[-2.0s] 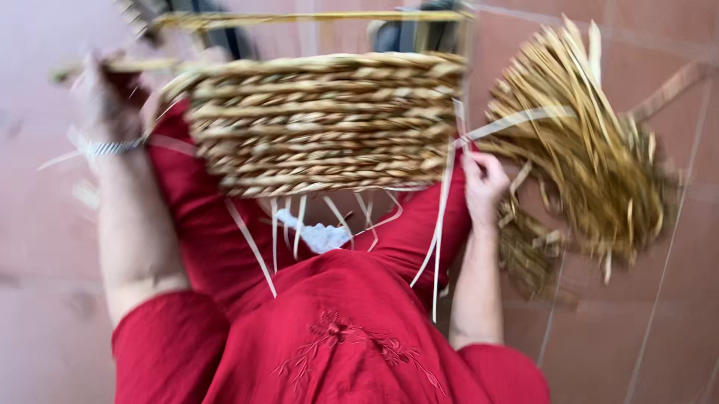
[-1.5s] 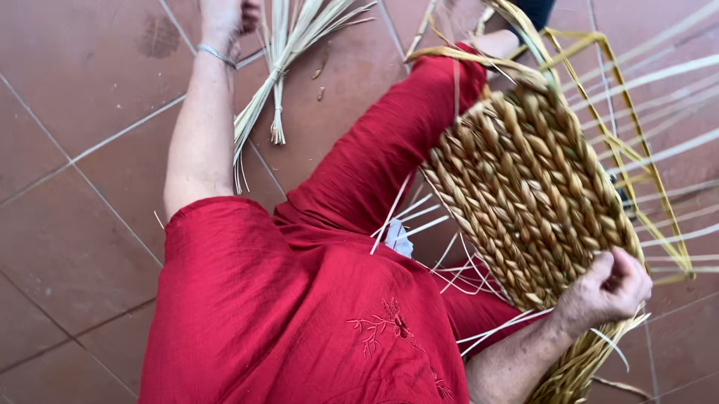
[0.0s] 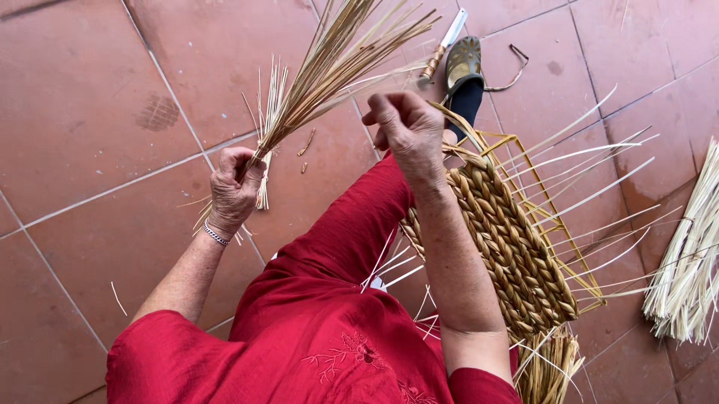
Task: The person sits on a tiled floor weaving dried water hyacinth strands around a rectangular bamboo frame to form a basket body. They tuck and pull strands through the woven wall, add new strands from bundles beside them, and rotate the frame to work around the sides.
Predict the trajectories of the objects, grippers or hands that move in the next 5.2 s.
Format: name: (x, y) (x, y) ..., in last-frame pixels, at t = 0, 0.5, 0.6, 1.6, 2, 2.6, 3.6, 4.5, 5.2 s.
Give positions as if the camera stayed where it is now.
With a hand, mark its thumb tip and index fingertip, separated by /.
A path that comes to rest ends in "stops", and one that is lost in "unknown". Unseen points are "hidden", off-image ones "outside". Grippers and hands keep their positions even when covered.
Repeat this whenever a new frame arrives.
woven water hyacinth basket on frame: (506, 245) (506, 245) (506, 245) (506, 245) (484, 261) (481, 254) (491, 254) (484, 250) (483, 255)
tied bundle of thin pale sticks: (281, 129) (255, 134) (248, 135) (269, 166) stops
single thin pale stick: (351, 92) (488, 91) (542, 110) (425, 155) (444, 170) (406, 183) (421, 207) hidden hidden
left hand: (262, 162)/(252, 158) (238, 163)/(233, 154) (234, 162)/(224, 156) (440, 198)/(449, 203) (445, 174)/(462, 158) (409, 163)/(417, 165) (453, 156)/(457, 156) (463, 169)/(466, 166) (463, 180)/(463, 168)
right hand: (380, 97)/(376, 101) (587, 70)/(558, 80) outside/(689, 114) (611, 270)/(613, 259) (575, 279)/(574, 275) (443, 157)/(447, 153) (486, 141)/(491, 137) unknown

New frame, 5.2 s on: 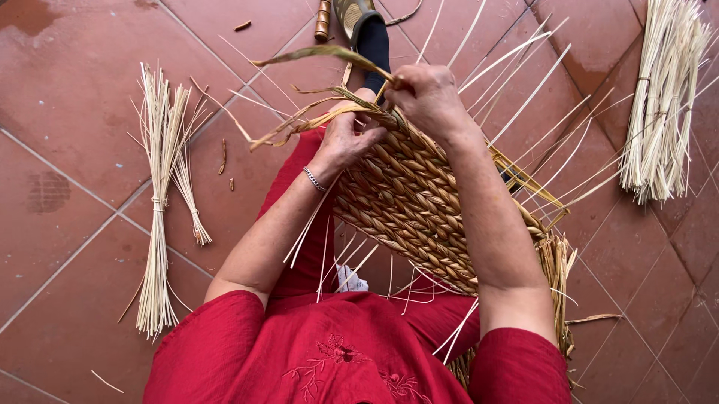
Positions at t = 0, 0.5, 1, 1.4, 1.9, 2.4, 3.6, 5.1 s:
left hand: (382, 128)/(378, 115) (381, 100)/(381, 100) (387, 106)/(391, 107) (407, 96)/(412, 100) (386, 95)/(383, 110) (387, 101)/(375, 100) (393, 117)/(402, 110) (406, 119)/(406, 107)
right hand: (388, 92)/(389, 87) (399, 96)/(400, 95) (404, 90)/(401, 81) (417, 118)/(408, 97) (421, 111)/(419, 101) (397, 108)/(386, 99) (467, 250)/(479, 247) (423, 126)/(416, 108)

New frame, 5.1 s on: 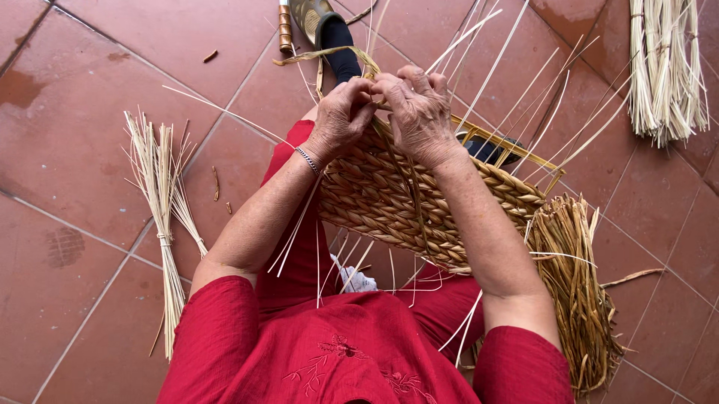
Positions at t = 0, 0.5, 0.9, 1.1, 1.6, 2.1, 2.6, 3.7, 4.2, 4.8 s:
woven water hyacinth basket on frame: (425, 185) (421, 189) (422, 189) (426, 186) (427, 194) (406, 205) (344, 184) (383, 189) (434, 200) (434, 198)
dried water hyacinth strand: hidden hidden hidden hidden hidden hidden hidden (629, 291) (463, 195) (466, 187)
left hand: (374, 106)/(371, 94) (369, 116)/(361, 111) (373, 117)/(369, 110) (367, 121)/(366, 116) (373, 111)/(369, 101) (353, 116)/(349, 118) (277, 99)/(269, 104) (321, 108)/(316, 103) (356, 124)/(354, 123) (365, 121)/(361, 113)
right hand: (393, 108)/(379, 92) (403, 111)/(415, 105) (438, 125)/(452, 103) (383, 108)/(394, 112) (381, 121)/(398, 124) (432, 188)/(445, 198) (536, 278)/(535, 276) (622, 289)/(622, 294) (393, 127)/(403, 134) (376, 121)/(391, 121)

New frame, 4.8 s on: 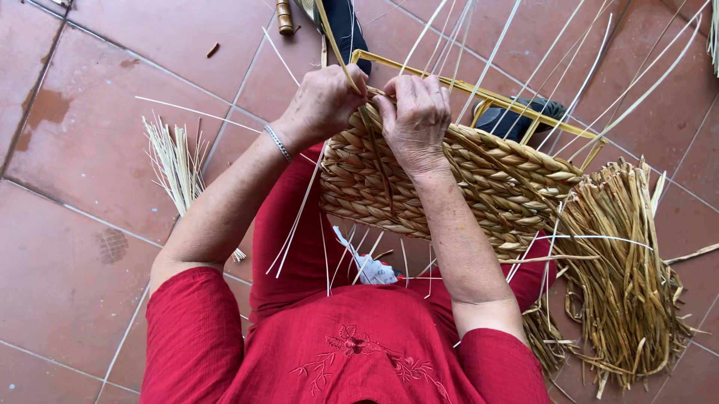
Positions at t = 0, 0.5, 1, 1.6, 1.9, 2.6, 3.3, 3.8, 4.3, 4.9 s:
left hand: (365, 98)/(358, 89) (360, 113)/(355, 103) (366, 75)/(372, 55) (378, 84)/(391, 85) (380, 117)/(391, 96) (378, 102)/(379, 95) (388, 91)/(396, 81) (391, 100)/(402, 100) (410, 125)/(400, 110) (392, 118)/(399, 110)
right hand: (375, 97)/(391, 95) (372, 92)/(386, 90) (382, 106)/(391, 99) (418, 129)/(419, 116) (427, 86)/(424, 81) (403, 102)/(427, 100) (489, 158)/(510, 149) (461, 142)/(463, 132) (475, 102)/(487, 106) (415, 100)/(437, 99)

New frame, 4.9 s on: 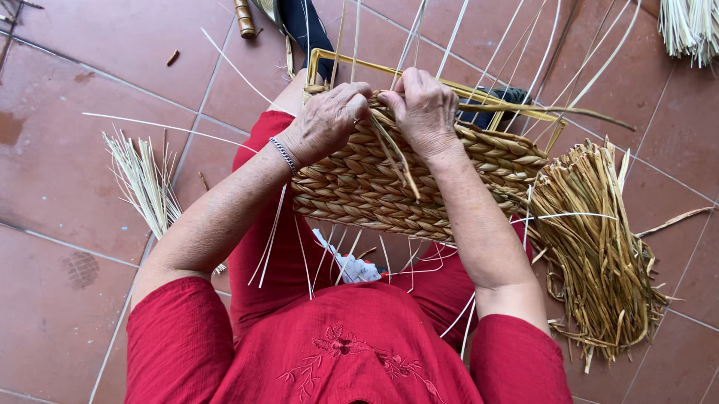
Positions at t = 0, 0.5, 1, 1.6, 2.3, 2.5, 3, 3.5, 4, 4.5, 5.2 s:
left hand: (358, 113)/(363, 105) (372, 89)/(373, 59) (380, 90)/(387, 89) (385, 123)/(391, 99) (382, 128)/(381, 114) (384, 107)/(379, 98) (387, 96)/(386, 65) (396, 95)/(399, 94) (392, 125)/(409, 101) (409, 108)/(406, 100) (390, 109)/(392, 101)
right hand: (380, 95)/(401, 92) (474, 142)/(482, 143) (397, 145)/(408, 129) (406, 100)/(405, 93) (398, 105)/(422, 106) (404, 118)/(425, 119) (507, 163)/(524, 150) (418, 151)/(428, 141) (444, 109)/(446, 107) (449, 120)/(450, 119) (434, 122)/(441, 117)

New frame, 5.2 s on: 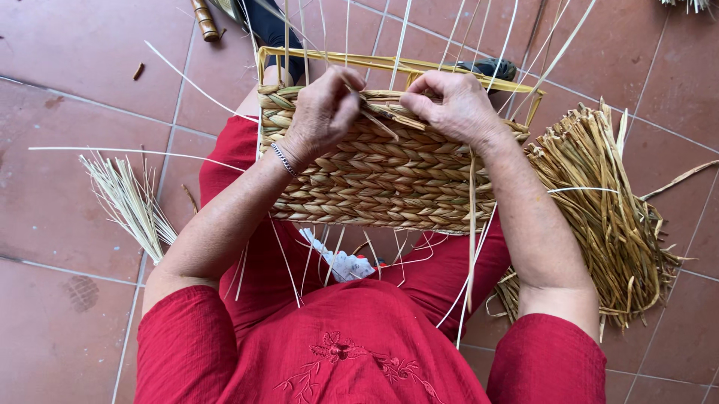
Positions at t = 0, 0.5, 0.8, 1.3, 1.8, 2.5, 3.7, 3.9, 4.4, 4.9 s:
woven water hyacinth basket on frame: (388, 151) (388, 151) (384, 152) (387, 154) (388, 151) (387, 153) (376, 164) (370, 156) (358, 162) (355, 151)
left hand: (356, 94)/(357, 86) (369, 91)/(365, 74) (369, 87)/(369, 67) (380, 88)/(386, 86) (377, 109)/(390, 87) (386, 105)/(391, 91) (255, 108)/(238, 86) (229, 95)/(219, 83) (220, 104)/(242, 87) (211, 102)/(227, 91)
right hand: (405, 102)/(413, 97) (417, 117)/(432, 117) (520, 140)/(535, 134) (398, 131)/(410, 114) (409, 101)/(413, 101) (405, 98)/(413, 94) (526, 145)/(543, 155) (512, 155)/(521, 161) (475, 173)/(480, 164) (460, 164)/(464, 160)

